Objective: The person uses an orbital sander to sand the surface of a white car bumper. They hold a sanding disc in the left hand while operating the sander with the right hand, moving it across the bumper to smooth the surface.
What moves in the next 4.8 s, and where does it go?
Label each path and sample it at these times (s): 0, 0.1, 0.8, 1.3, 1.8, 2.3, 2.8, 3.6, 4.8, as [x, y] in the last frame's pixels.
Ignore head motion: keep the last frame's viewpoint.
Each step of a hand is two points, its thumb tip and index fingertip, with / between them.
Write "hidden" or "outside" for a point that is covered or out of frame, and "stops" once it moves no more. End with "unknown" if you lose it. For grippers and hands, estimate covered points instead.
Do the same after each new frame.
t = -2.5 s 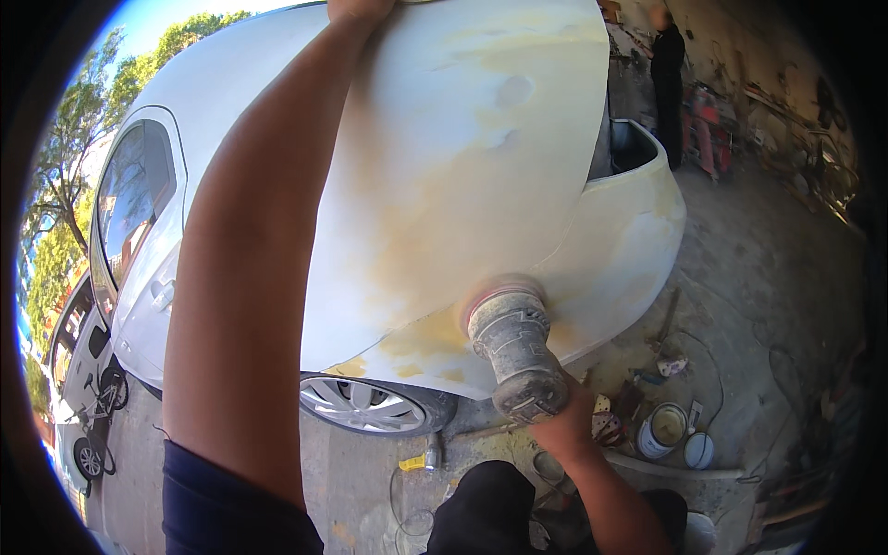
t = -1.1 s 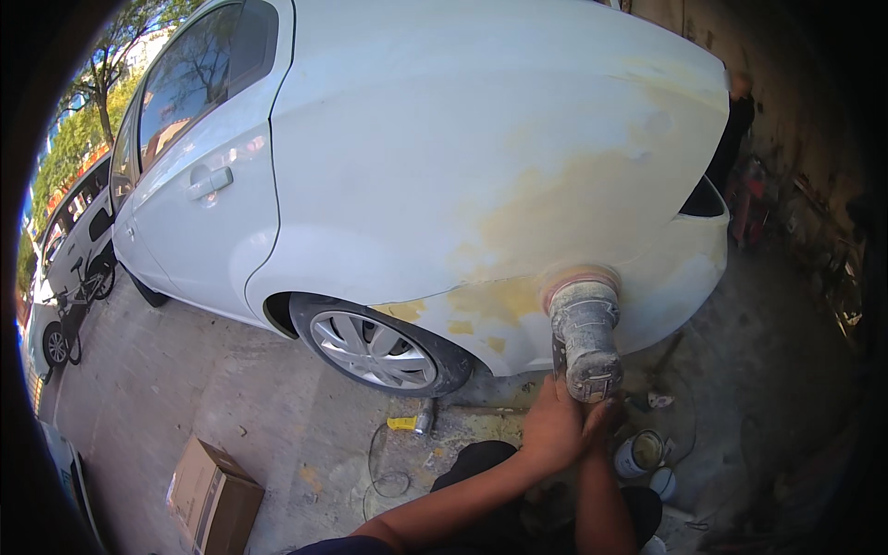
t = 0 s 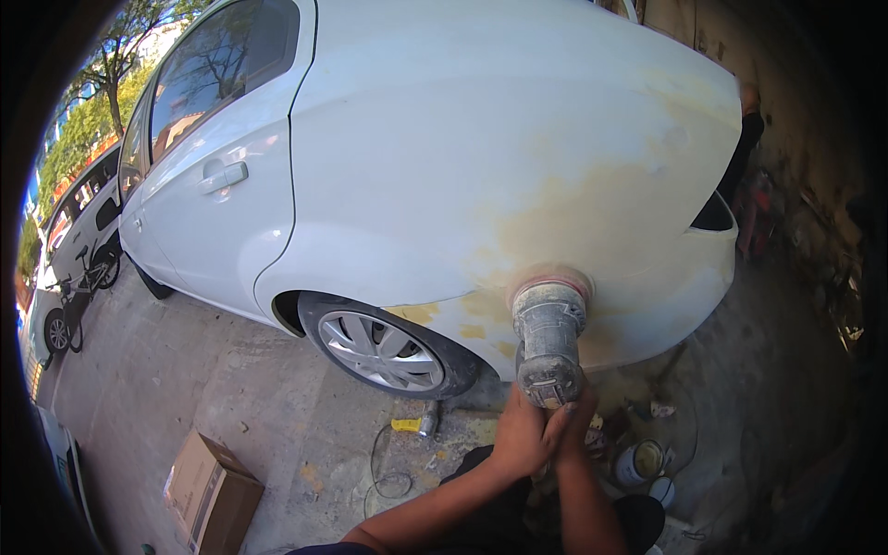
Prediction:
dusty grey orbital sander: [549, 340] [549, 344] [533, 339] [543, 347] [598, 348] [592, 349] [585, 353] [586, 352] [608, 353]
left hand: [569, 407]/[546, 371] [567, 407]/[546, 373] [555, 402]/[554, 380] [567, 410]/[560, 393] [612, 414]/[583, 385] [609, 414]/[589, 381] [601, 414]/[583, 380] [599, 414]/[583, 384] [614, 416]/[593, 384]
right hand: [555, 380]/[560, 359] [560, 380]/[557, 364] [557, 376]/[556, 355] [565, 383]/[569, 360] [622, 398]/[602, 383] [604, 393]/[594, 387] [586, 391]/[582, 385] [592, 388]/[588, 380] [621, 402]/[605, 382]

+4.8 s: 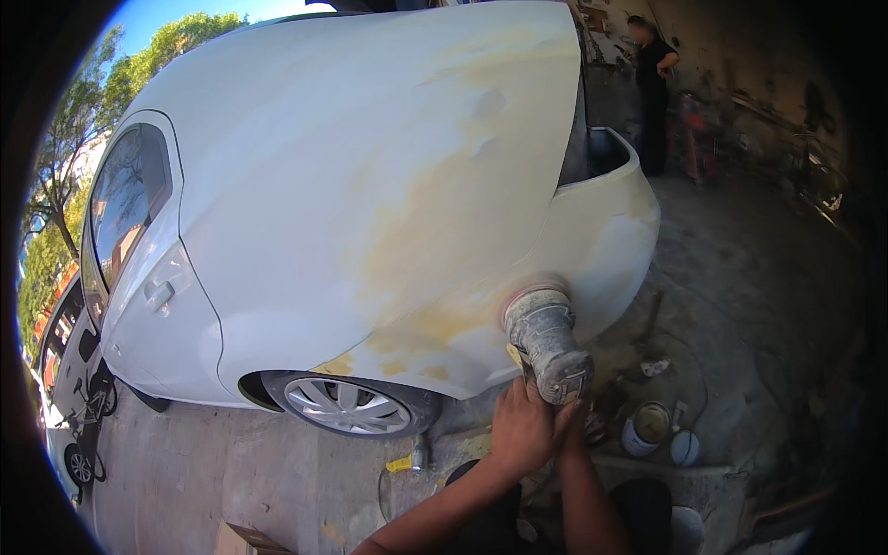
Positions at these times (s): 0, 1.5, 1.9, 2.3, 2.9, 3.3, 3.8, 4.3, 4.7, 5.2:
dusty grey orbital sander: [547, 343] [569, 342] [537, 358] [523, 370] [551, 348] [565, 345] [571, 368] [563, 372] stops
round perforated sanding disc: [516, 359] [390, 12] [392, 16] [397, 16] [396, 17] [391, 16] [394, 24] stops
left hand: [569, 406]/[537, 380] [374, 35]/[363, 2] [376, 43]/[365, 6] [382, 42]/[360, 6] [384, 41]/[360, 8] [375, 42]/[362, 7] stops
right hand: [577, 389]/[563, 370] [546, 381]/[563, 367] [524, 393]/[547, 375] [513, 407]/[528, 390] [538, 380]/[564, 361] [546, 380]/[556, 371] [561, 400]/[566, 397] [554, 406]/[559, 404] stops

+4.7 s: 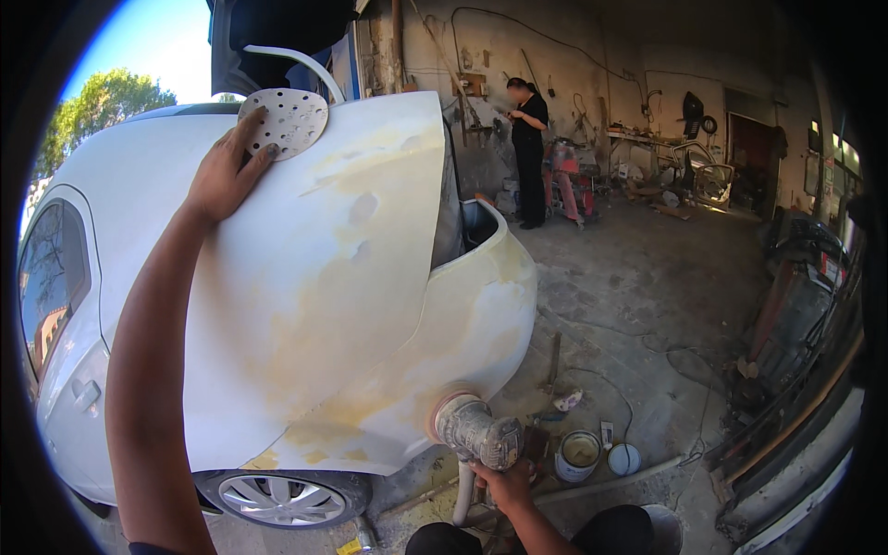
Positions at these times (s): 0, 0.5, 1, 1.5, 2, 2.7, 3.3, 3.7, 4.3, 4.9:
right hand: [472, 463]/[479, 460] [471, 464]/[477, 461] [477, 459]/[487, 450] [480, 466]/[486, 455] [474, 467]/[479, 457] [470, 466]/[477, 456] [469, 469]/[477, 457] [468, 470]/[475, 458] [465, 473]/[472, 460] [456, 474]/[464, 462]

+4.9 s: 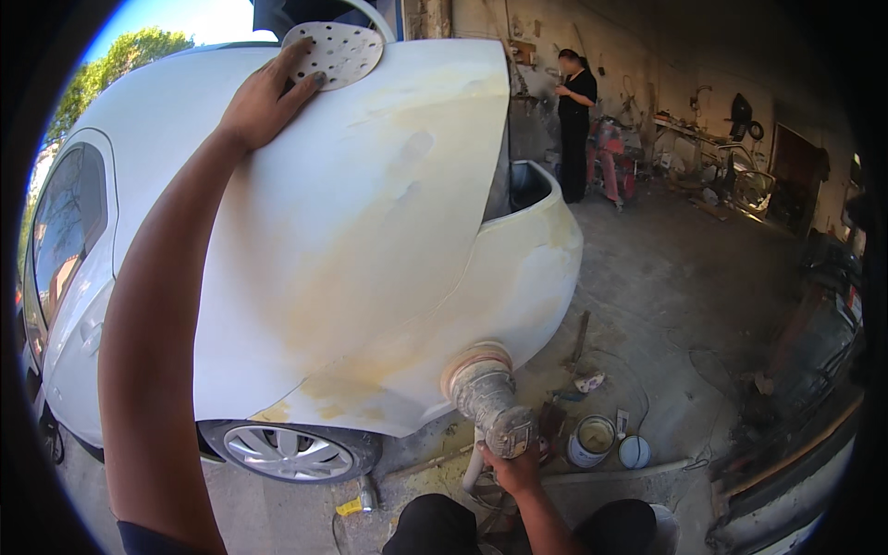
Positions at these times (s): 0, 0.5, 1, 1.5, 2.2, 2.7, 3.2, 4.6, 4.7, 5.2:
dusty grey orbital sander: [490, 400] [478, 401] [464, 399] [459, 401] [435, 404] [434, 398] [432, 391] [421, 413] [415, 428] [381, 440]
round perforated sanding disc: [333, 55] [346, 63] [351, 66] [361, 68] [368, 66] [371, 64] [373, 64] [371, 68] [375, 70] hidden
left hand: [311, 76]/[304, 38] [329, 71]/[310, 40] [330, 71]/[309, 39] [334, 70]/[313, 37] [338, 68]/[318, 37] stops
right hand: [478, 446]/[486, 434] [470, 446]/[484, 431] [460, 441]/[469, 426] [453, 445]/[463, 429] [429, 452]/[440, 429] [424, 449]/[437, 430] [415, 444]/[429, 422] [419, 457]/[425, 443] [416, 467]/[421, 455] [387, 480]/[391, 468]

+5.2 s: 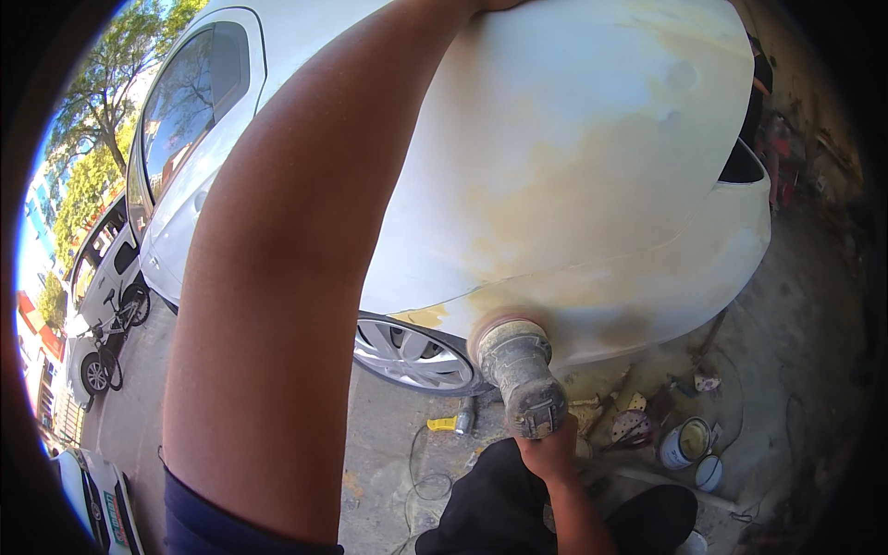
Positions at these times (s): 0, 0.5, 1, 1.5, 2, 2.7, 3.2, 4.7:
dusty grey orbital sander: [520, 373] [514, 369] [505, 365] [497, 359] [490, 358] [499, 364] [512, 363] [530, 376]
right hand: [510, 417]/[519, 405] [507, 416]/[514, 406] [502, 411]/[511, 399] [496, 409]/[507, 391] [494, 411]/[508, 387] [501, 416]/[515, 389] [512, 416]/[520, 401] [519, 417]/[529, 401]

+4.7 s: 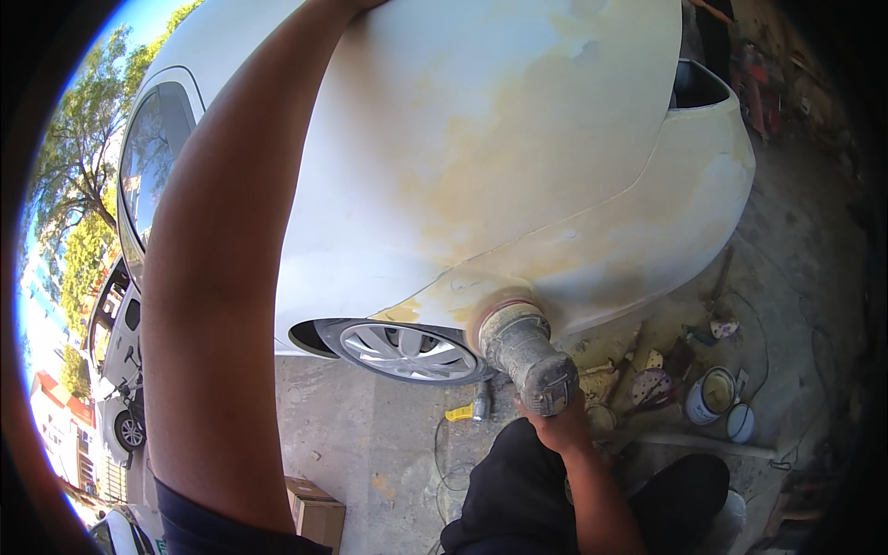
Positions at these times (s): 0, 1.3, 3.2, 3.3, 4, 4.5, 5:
dusty grey orbital sander: [526, 354] [541, 354] [487, 376] [488, 379] [484, 368] [496, 372] [531, 370]
right hand: [520, 398]/[530, 379] [526, 403]/[542, 377] [486, 416]/[501, 403] [488, 419]/[503, 406] [487, 407]/[505, 399] [496, 408]/[514, 401] [527, 405]/[540, 397]

